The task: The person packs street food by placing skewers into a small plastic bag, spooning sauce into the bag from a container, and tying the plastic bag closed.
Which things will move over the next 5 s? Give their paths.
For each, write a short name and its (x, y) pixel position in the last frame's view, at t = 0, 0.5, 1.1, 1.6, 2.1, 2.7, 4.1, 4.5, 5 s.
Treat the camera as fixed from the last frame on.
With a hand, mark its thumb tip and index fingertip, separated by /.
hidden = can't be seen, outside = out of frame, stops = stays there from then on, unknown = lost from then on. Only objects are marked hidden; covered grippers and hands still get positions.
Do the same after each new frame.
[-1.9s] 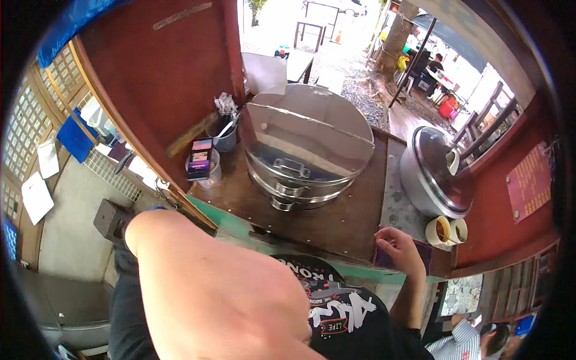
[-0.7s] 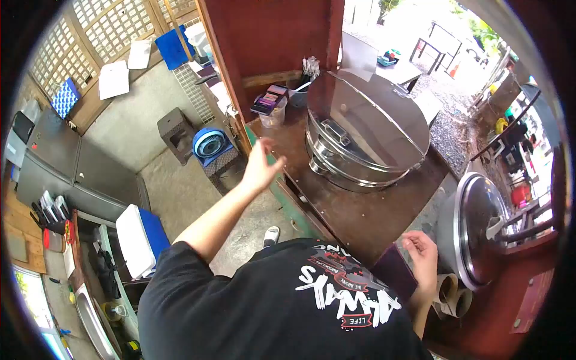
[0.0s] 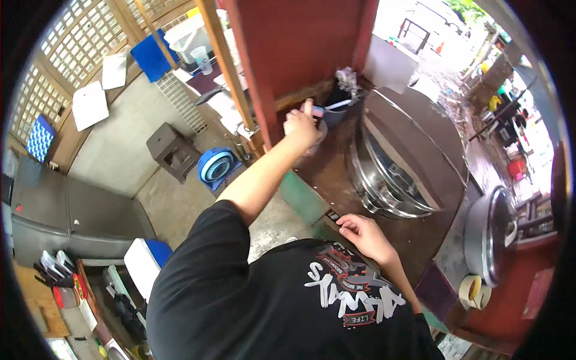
smartphone: (311, 112) (287, 148) (239, 177) (267, 174) (263, 178) (205, 229) (206, 188) (209, 194) (226, 189)
clear plastic tub: (315, 137) (315, 137) (306, 141) (342, 197) (324, 176) (303, 140) stops
food skewer: hidden hidden hidden hidden hidden hidden (327, 156) (339, 175) (340, 177)
left hand: (321, 129)/(305, 100) (279, 174)/(270, 134) (241, 195)/(227, 165) (266, 193)/(259, 161) (263, 198)/(254, 168) (214, 240)/(195, 226) (208, 201)/(200, 181) (210, 207)/(203, 187) (221, 204)/(221, 179)
right hand: (342, 231)/(341, 224) (323, 189)/(323, 174) (309, 158)/(312, 158) (348, 224)/(351, 220) (332, 201)/(335, 199) (318, 152)/(319, 146) (333, 158)/(339, 157) (340, 180)/(341, 184) (313, 191)/(313, 198)

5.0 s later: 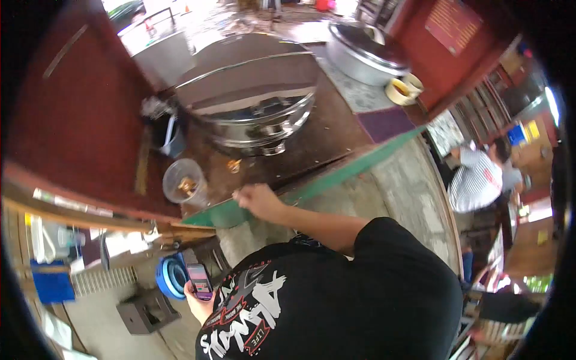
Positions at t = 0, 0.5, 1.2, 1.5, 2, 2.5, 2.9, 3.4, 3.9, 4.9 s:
smartphone: (200, 281) (351, 146) (421, 126) (418, 119) stops
yellow cup of red sauce: (398, 91) (398, 91) (398, 91) (398, 91) (398, 91) (396, 91) (390, 93) (390, 96) (382, 110) (377, 118)
left hand: (213, 292)/(189, 281) (359, 172)/(347, 134) (413, 137)/(409, 133) (385, 139)/(379, 136) (380, 145)/(373, 138) (363, 146)/(355, 137) (360, 158)/(355, 152) (370, 138)/(365, 135) (361, 116)/(355, 113) (381, 107)/(378, 108)
right hand: (235, 198)/(242, 201) (375, 163)/(347, 152) (430, 112)/(419, 121) (422, 110)/(419, 114) (417, 123)/(423, 103) (410, 102)/(408, 85) (404, 101)/(399, 84) (404, 101)/(396, 82) (400, 115)/(389, 88) (392, 121)/(388, 96)

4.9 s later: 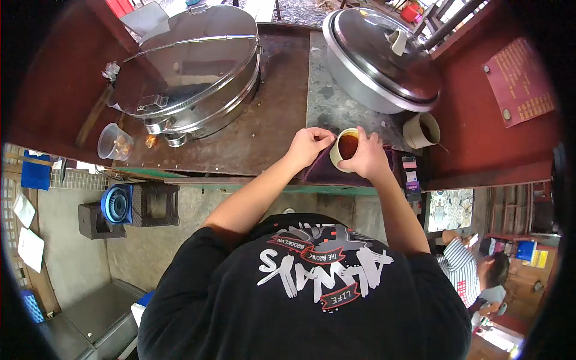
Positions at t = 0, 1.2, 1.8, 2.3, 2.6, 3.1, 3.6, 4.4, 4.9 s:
food skewer: hidden hidden hidden hidden hidden hidden (112, 134) (161, 147) (160, 146)
purple cloth: (335, 167) (331, 160) (321, 163) stops
left hand: (332, 139)/(332, 138) (297, 132)/(294, 130) outside (101, 251)/(102, 259) (101, 138)/(100, 137) (117, 140)/(116, 139) (107, 138)/(106, 134) (156, 149)/(154, 148) (112, 143)/(111, 141)
right hand: (343, 165)/(362, 128) (348, 166)/(363, 126) (343, 151)/(349, 119) (255, 174)/(250, 148) (216, 178)/(214, 163) (224, 192)/(224, 179) (251, 189)/(250, 176) (273, 191)/(270, 179) (264, 189)/(262, 177)

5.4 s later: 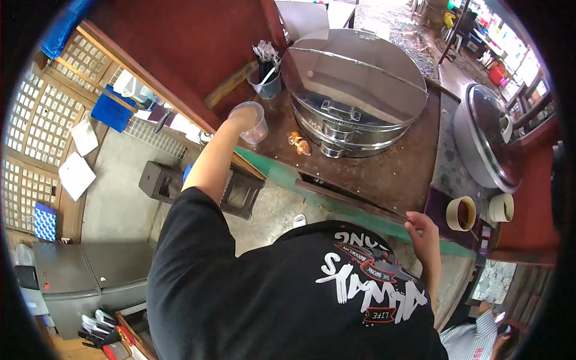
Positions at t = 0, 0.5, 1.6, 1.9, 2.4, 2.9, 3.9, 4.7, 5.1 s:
food skewer: hidden (271, 130) (315, 158) stops
food skewer: hidden hidden hidden hidden (247, 125) (302, 150) (330, 167) stops
left hand: (253, 121)/(253, 118) (265, 126)/(261, 122) (247, 118)/(246, 115) (244, 128)/(245, 122) (245, 122)/(242, 116) (299, 148)/(295, 144) (321, 163)/(313, 163) (259, 124)/(250, 94) (274, 118)/(274, 116)
right hand: (409, 225)/(410, 214) (414, 224)/(415, 214) (414, 220)/(415, 211) (412, 219)/(414, 210) (413, 222)/(415, 213) (417, 225)/(419, 215) (416, 219)/(417, 210) (366, 242)/(367, 236) (363, 235)/(369, 233)

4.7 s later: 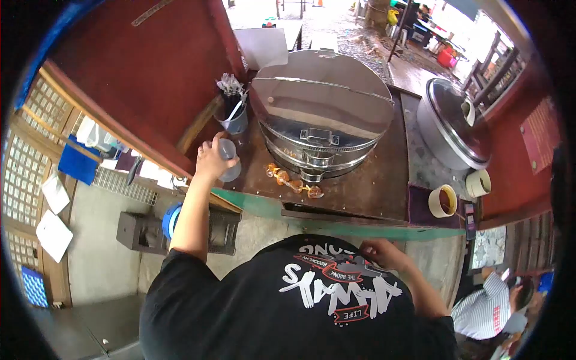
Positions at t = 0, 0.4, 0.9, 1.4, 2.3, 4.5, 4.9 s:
left hand: (236, 162)/(221, 132) (257, 157)/(256, 154) (329, 205)/(328, 197) (400, 234)/(396, 230) (393, 230)/(392, 218) (343, 226)/(341, 222) (362, 216)/(361, 211)
right hand: (364, 252)/(364, 247) (361, 248)/(365, 244) (478, 298)/(484, 301) (511, 273)/(514, 265) (449, 216)/(451, 180) unknown

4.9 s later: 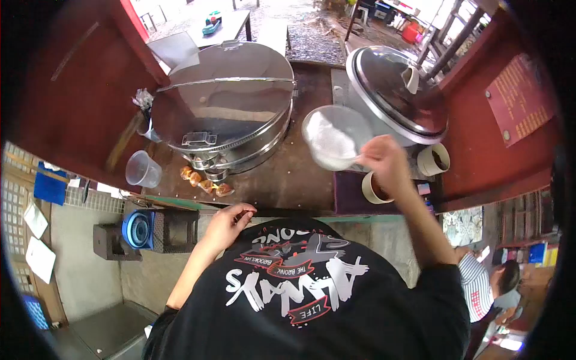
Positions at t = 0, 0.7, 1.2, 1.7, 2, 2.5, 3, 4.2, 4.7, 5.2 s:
clear tub holding plastic bags: (336, 138) (315, 132) stops
small white plastic bags: (329, 139) (318, 135) (318, 135) (318, 135) (318, 135) (321, 139) (319, 139) (314, 132) (313, 132) (321, 135)
left hand: (251, 215)/(252, 210) (275, 200)/(267, 192) (321, 189)/(322, 183) (315, 169)/(315, 163) (325, 155)/(324, 151) (322, 139)/(317, 133) (308, 141)/(314, 133) (311, 139)/(307, 135) (298, 157)/(298, 152) (319, 137)/(321, 124)
right hand: (362, 159)/(368, 153) (341, 250)/(341, 245) (381, 212)/(396, 172) (383, 203)/(386, 162) (380, 204)/(383, 162) (458, 225)/(452, 222) (356, 284)/(359, 279) (324, 145)/(323, 138) (322, 137)/(324, 127) (327, 134)/(326, 120)

